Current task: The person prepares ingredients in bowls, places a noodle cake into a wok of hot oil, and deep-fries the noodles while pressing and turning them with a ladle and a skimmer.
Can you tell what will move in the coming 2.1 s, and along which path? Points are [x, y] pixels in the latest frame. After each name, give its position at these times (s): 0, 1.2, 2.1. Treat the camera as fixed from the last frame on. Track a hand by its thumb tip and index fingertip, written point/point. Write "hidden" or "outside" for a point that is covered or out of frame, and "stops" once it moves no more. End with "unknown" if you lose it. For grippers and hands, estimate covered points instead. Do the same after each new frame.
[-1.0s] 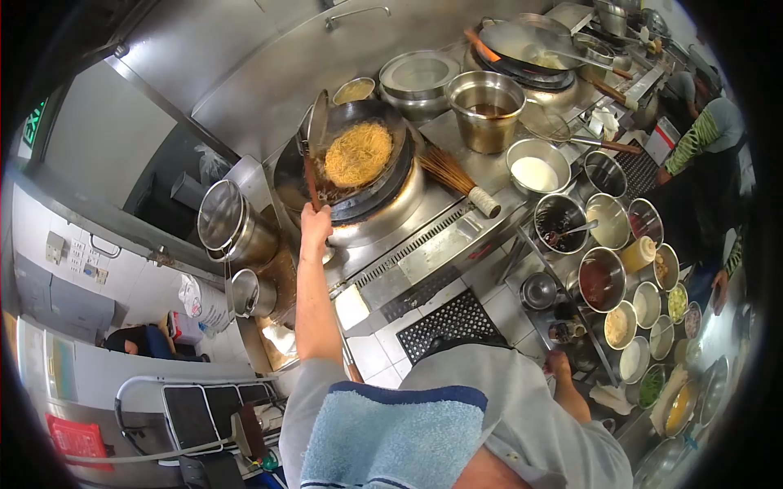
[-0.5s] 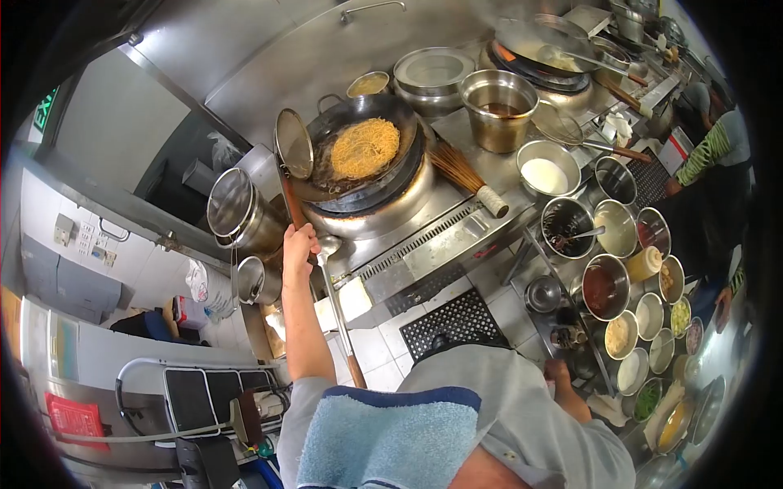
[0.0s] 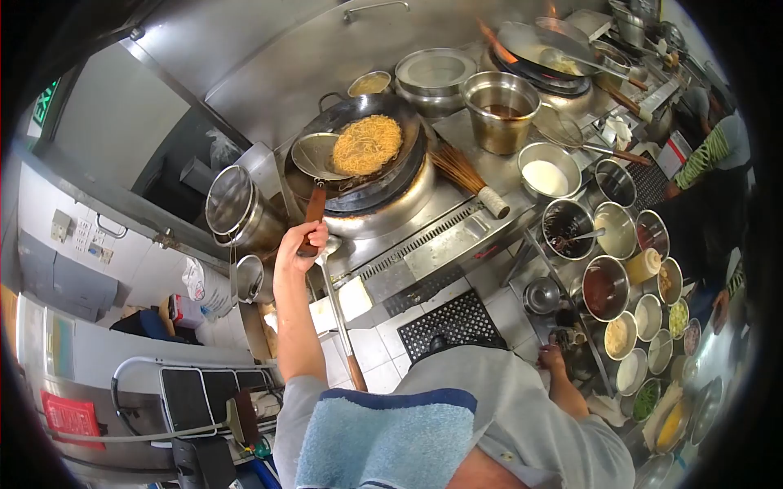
wire mesh skimmer with wooden handle: [318, 164] [309, 124] [319, 158]
round golden noodle cake: [367, 144] [336, 133] [355, 142]
right hand: [539, 355]/[537, 348] [539, 346]/[539, 341] [525, 322]/[524, 315]

